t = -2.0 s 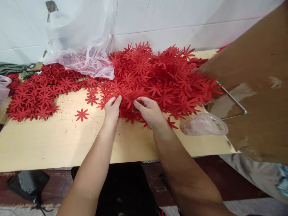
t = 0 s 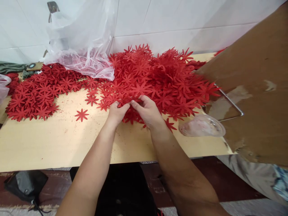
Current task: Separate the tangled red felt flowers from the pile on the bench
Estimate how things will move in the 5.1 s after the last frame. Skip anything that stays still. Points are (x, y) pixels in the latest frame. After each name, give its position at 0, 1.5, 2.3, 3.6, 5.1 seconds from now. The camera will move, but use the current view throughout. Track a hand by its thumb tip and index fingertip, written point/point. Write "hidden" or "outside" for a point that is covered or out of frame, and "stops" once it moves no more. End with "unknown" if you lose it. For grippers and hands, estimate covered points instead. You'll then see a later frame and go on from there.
left hand: (132, 103)/(130, 100) (127, 100)/(127, 98) (130, 102)/(131, 99) (129, 100)/(128, 98) (123, 97)/(121, 96)
right hand: (130, 99)/(132, 98) (141, 87)/(147, 100) (138, 88)/(139, 91) (125, 96)/(132, 101) (141, 84)/(145, 96)

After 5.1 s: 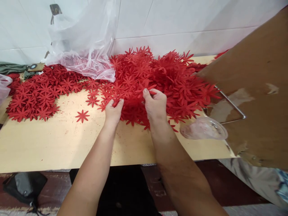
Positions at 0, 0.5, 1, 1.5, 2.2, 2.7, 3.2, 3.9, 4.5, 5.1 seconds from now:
bunch of red felt flowers: (133, 97) (129, 96) (129, 96) (133, 96) (137, 96) (131, 98) (125, 101) (129, 98) (128, 98) (130, 98)
left hand: (124, 99)/(122, 98) (129, 98)/(126, 96) (126, 97)/(124, 96) (127, 97)/(125, 96) (125, 98)/(124, 97) (124, 98)/(126, 100) (126, 104)/(125, 108) (125, 102)/(126, 103) (122, 100)/(123, 103) (131, 100)/(124, 108)
right hand: (142, 86)/(146, 98) (129, 97)/(133, 98) (130, 97)/(133, 100) (141, 90)/(140, 103) (148, 88)/(149, 103) (138, 94)/(139, 85) (125, 102)/(125, 103) (131, 96)/(132, 96) (147, 88)/(145, 86) (130, 96)/(130, 100)

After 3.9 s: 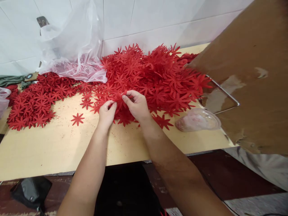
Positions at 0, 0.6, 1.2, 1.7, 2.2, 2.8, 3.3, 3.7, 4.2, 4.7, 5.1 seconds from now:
bunch of red felt flowers: (120, 98) (119, 98) (120, 98) (123, 96) (123, 96) (111, 107) (115, 100) (117, 101) (112, 100) (115, 101) (118, 98)
left hand: (117, 103)/(118, 103) (114, 101)/(114, 104) (121, 100)/(116, 109) (115, 101)/(114, 102) (114, 99)/(114, 103) (94, 94)/(109, 95) (114, 100)/(109, 91) (116, 99)/(110, 92) (106, 98)/(102, 100) (112, 97)/(112, 106) (110, 98)/(111, 96)
right hand: (120, 96)/(122, 96) (136, 87)/(135, 85) (119, 96)/(120, 100) (126, 92)/(129, 92) (132, 87)/(132, 99) (107, 111)/(109, 100) (117, 101)/(115, 99) (116, 99)/(117, 106) (125, 94)/(127, 88) (111, 104)/(113, 106) (121, 96)/(125, 97)

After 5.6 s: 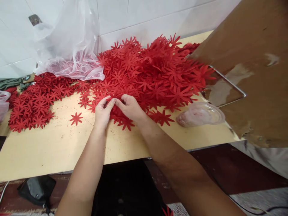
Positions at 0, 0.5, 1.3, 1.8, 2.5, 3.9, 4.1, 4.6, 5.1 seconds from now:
bunch of red felt flowers: (114, 98) (113, 95) (106, 99) (112, 100) (113, 98) (121, 96) (119, 96) (117, 98) (118, 95)
left hand: (116, 99)/(114, 97) (104, 95)/(102, 98) (104, 96)/(101, 101) (112, 97)/(109, 106) (115, 102)/(112, 105) (107, 100)/(102, 99) (108, 99)/(104, 97) (106, 103)/(106, 99) (109, 100)/(107, 95)
right hand: (111, 99)/(113, 103) (118, 94)/(122, 87) (109, 106)/(109, 97) (109, 102)/(109, 98) (113, 99)/(115, 99) (133, 82)/(137, 94) (129, 84)/(133, 91) (123, 92)/(124, 91) (124, 88)/(132, 100)

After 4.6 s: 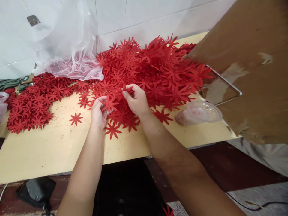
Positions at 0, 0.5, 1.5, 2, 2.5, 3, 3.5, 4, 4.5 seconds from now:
left hand: (105, 103)/(106, 99) (109, 100)/(106, 95) (115, 98)/(112, 103) (114, 98)/(110, 102) (111, 96)/(113, 101) (108, 97)/(107, 91) (114, 99)/(115, 96) (98, 99)/(100, 101) (101, 96)/(103, 94)
right hand: (123, 91)/(124, 91) (124, 88)/(132, 99) (121, 89)/(129, 98) (121, 90)/(124, 93) (121, 90)/(126, 93) (120, 89)/(126, 97) (113, 98)/(118, 100) (110, 101)/(115, 101) (115, 96)/(120, 96)

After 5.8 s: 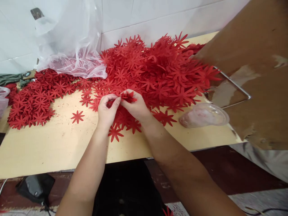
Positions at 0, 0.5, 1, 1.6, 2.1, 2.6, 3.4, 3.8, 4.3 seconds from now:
left hand: (118, 97)/(115, 97) (104, 95)/(104, 99) (114, 98)/(115, 99) (108, 96)/(109, 100) (99, 95)/(100, 98) (111, 94)/(111, 95) (117, 98)/(117, 95) (118, 96)/(120, 98) (113, 97)/(113, 101)
right hand: (115, 99)/(125, 99) (118, 96)/(124, 102) (113, 98)/(119, 101) (115, 101)/(120, 101) (132, 94)/(135, 93) (121, 95)/(126, 93) (117, 99)/(126, 98) (116, 102)/(125, 99) (116, 104)/(122, 102)

